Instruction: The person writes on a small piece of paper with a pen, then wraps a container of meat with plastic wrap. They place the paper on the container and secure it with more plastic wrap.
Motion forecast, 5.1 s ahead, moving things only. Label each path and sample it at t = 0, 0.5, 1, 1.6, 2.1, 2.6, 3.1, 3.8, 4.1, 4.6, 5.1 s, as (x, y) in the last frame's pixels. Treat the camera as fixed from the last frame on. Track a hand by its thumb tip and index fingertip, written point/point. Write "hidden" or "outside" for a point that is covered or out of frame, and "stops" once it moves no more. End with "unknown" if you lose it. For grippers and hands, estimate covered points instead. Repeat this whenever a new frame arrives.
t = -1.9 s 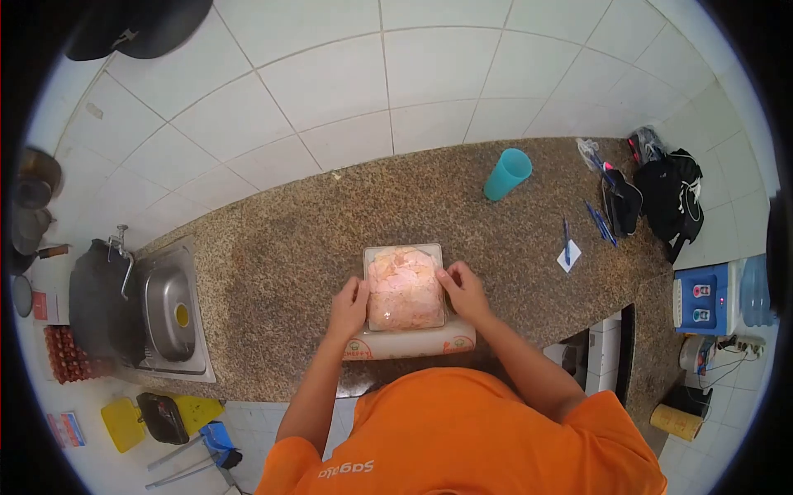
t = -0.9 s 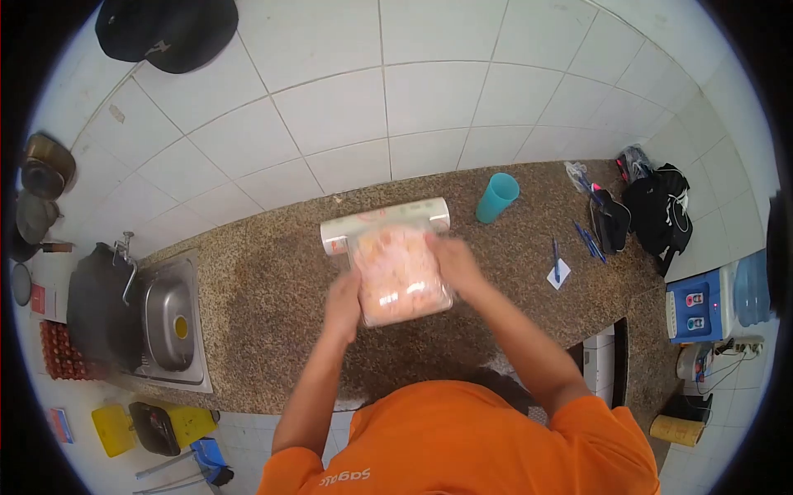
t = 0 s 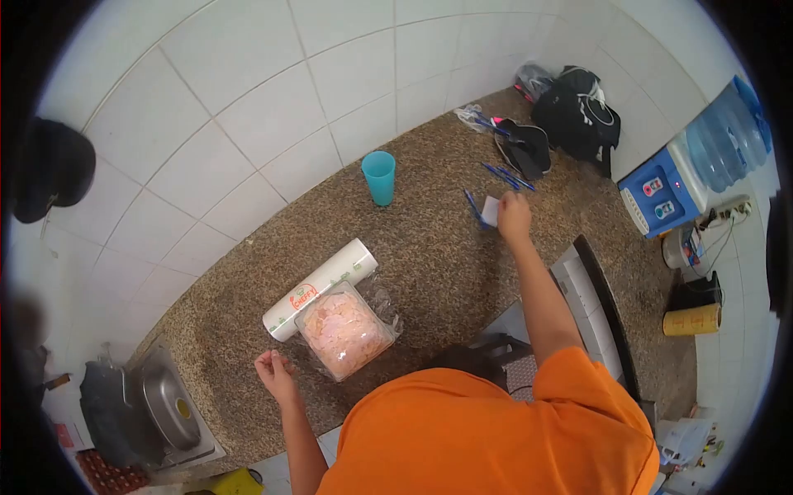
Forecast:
roll of plastic wrap: (320, 290) (320, 290) (320, 290) (318, 283) (316, 275) (298, 272) (299, 282) (289, 291) (293, 288) (268, 260) (263, 263)
small white paper label: (492, 212) (332, 328) (337, 331) (337, 331) (337, 331) (337, 331) (337, 331) (337, 331) (337, 331) (395, 272) (333, 318)
left hand: (273, 352)/(274, 355) (271, 349)/(264, 351) (271, 340)/(259, 339) (288, 319)/(265, 296) (284, 298)/(251, 282) (276, 305)/(254, 300) (250, 312)/(251, 303) (234, 344)/(230, 325) (249, 333)/(244, 318) (221, 310)/(219, 298) (222, 312)/(217, 299)
right hand: (498, 206)/(502, 203) (349, 327)/(350, 324) (353, 279)/(363, 255) (307, 306)/(309, 298) (304, 309)/(320, 309) (305, 270)/(315, 263) (329, 231)/(338, 243) (336, 237)/(334, 244) (343, 236)/(339, 242) (398, 267)/(398, 258) (330, 318)/(337, 317)

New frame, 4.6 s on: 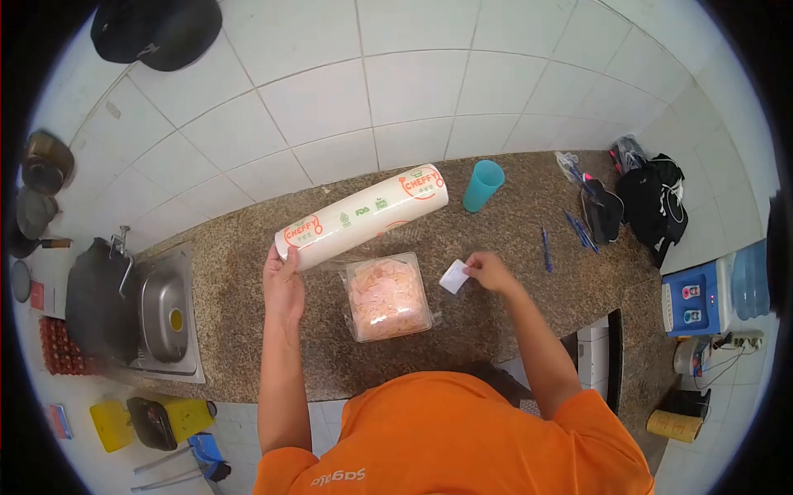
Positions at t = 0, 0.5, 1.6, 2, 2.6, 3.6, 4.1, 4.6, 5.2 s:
roll of plastic wrap: (362, 217) (357, 217) (406, 338) (411, 356) (414, 363) stops
small white paper label: (455, 276) (386, 296) (394, 315) (394, 315) (394, 315) (397, 321) stops
left hand: (292, 245)/(291, 232) (292, 247)/(289, 232) (351, 387)/(352, 377) (352, 396)/(355, 388) (357, 396)/(355, 395) (348, 325)/(362, 333) (345, 322)/(364, 326) (357, 333)/(357, 330) (356, 338)/(359, 332)
right hand: (465, 273)/(467, 265) (396, 296)/(402, 297) (465, 303)/(462, 311) (472, 349)/(468, 345) (468, 334)/(477, 340) (427, 314)/(421, 314) (414, 322)/(418, 322) (432, 307)/(430, 313) (445, 304)/(444, 305)

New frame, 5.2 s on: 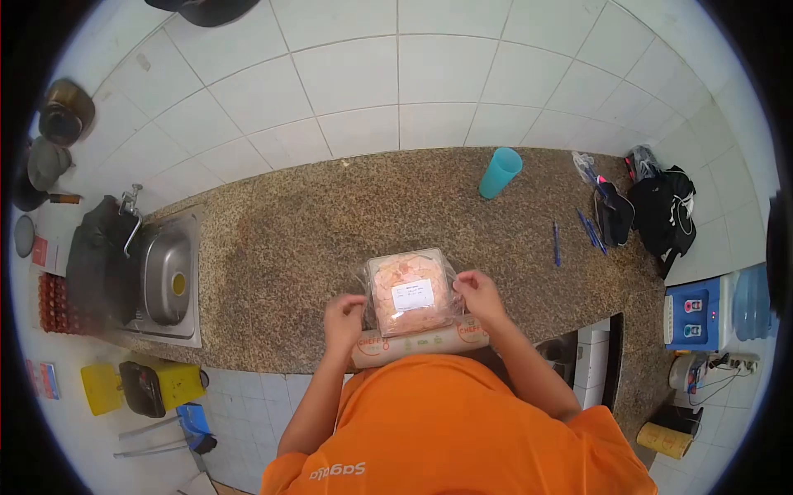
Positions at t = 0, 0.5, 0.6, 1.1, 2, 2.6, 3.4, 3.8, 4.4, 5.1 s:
clear container of meat: (411, 292) (409, 294) (408, 293) (406, 295) (391, 300) (372, 295) (363, 309) (400, 321) (416, 322) (392, 341)
roll of plastic wrap: (420, 343) (420, 343) (420, 343) (420, 343) (420, 343) (407, 326) (432, 286) (410, 312) (393, 261) (435, 303)
small white paper label: (413, 295) (411, 296) (412, 295) (416, 296) (422, 298) (341, 292) (341, 307) (341, 316) (367, 325) (375, 313)
left hand: (362, 309)/(366, 303) (372, 277)/(389, 274) (369, 278)/(386, 279) (384, 313)/(384, 326) (389, 295)/(391, 295) (328, 290)/(357, 271) (330, 307)/(359, 285) (354, 305)/(374, 290) (347, 305)/(383, 289) (340, 316)/(371, 311)
right hand: (455, 283)/(454, 284) (440, 258)/(435, 253) (441, 266)/(431, 267) (447, 280)/(437, 294) (439, 270)/(424, 277) (468, 302)/(483, 298) (449, 305)/(465, 240) (413, 325)/(439, 281) (420, 271)/(399, 268) (491, 264)/(416, 265)

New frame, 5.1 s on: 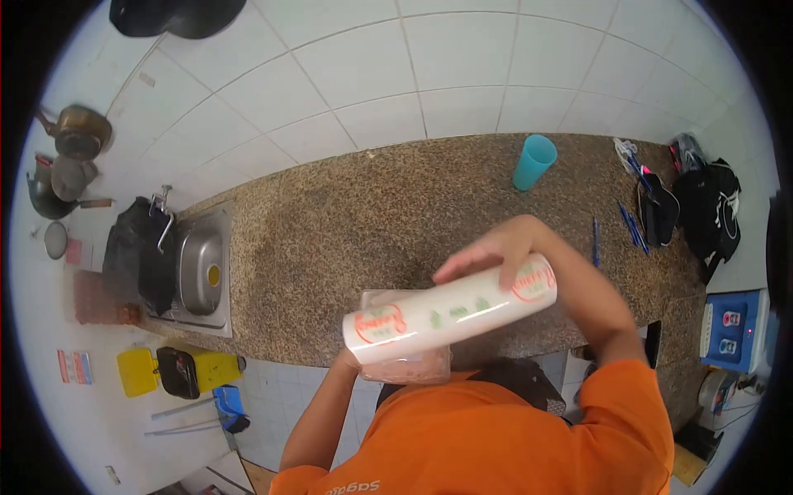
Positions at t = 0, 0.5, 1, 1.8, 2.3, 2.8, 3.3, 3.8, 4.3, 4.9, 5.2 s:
clear container of meat: (406, 346) (398, 302) (382, 286) (371, 300) (349, 308) hidden hidden hidden hidden hidden (436, 353)
roll of plastic wrap: (451, 311) (454, 304) (461, 307) (436, 300) (441, 297) (461, 301) (457, 305) (465, 311) (473, 326) (457, 286) (404, 260)
small white paper label: (393, 315) (401, 306) (378, 297) (358, 318) (331, 330) hidden hidden hidden hidden hidden (420, 350)
left hand: (359, 316)/(392, 311) (368, 302)/(392, 292) (343, 288)/(367, 269) (322, 296)/(354, 259) (298, 310)/(328, 276) unknown
right hand: (508, 278)/(430, 271) (458, 327)/(450, 300) (486, 283)/(467, 285) (436, 274)/(445, 239) (438, 295)/(430, 278) (463, 286)/(452, 272) (489, 301)/(496, 224) (469, 249)/(464, 243) (436, 220)/(438, 214) (480, 285)/(420, 291) (465, 226)/(410, 216)

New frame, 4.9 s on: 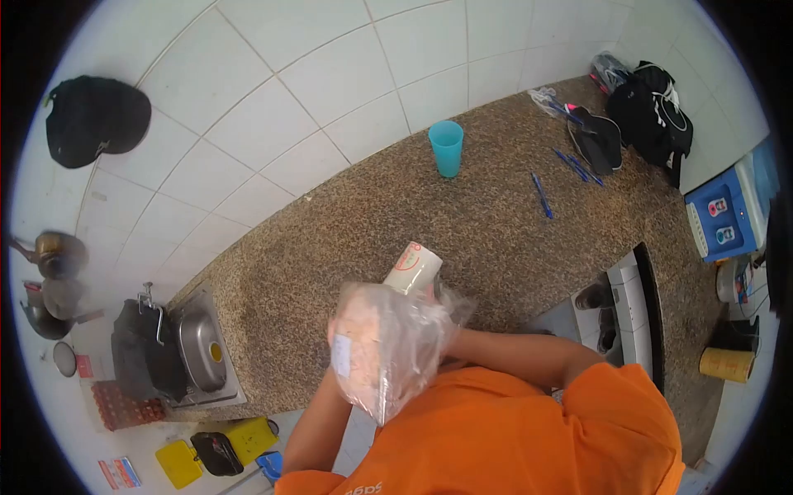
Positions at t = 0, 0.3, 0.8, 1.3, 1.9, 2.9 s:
clear container of meat: hidden (410, 354) (387, 308) (363, 314) (372, 313) (387, 302)
roll of plastic wrap: (405, 287) (349, 281) (378, 343) (399, 293) (415, 298) (415, 298)
small white paper label: hidden (395, 356) (380, 335) (367, 317) (375, 320) (392, 301)
right hand: (430, 279)/(380, 303) (398, 231)/(346, 240) (431, 369)/(352, 350) (444, 312)/(431, 315) (406, 279)/(405, 280) (400, 264)/(402, 276)

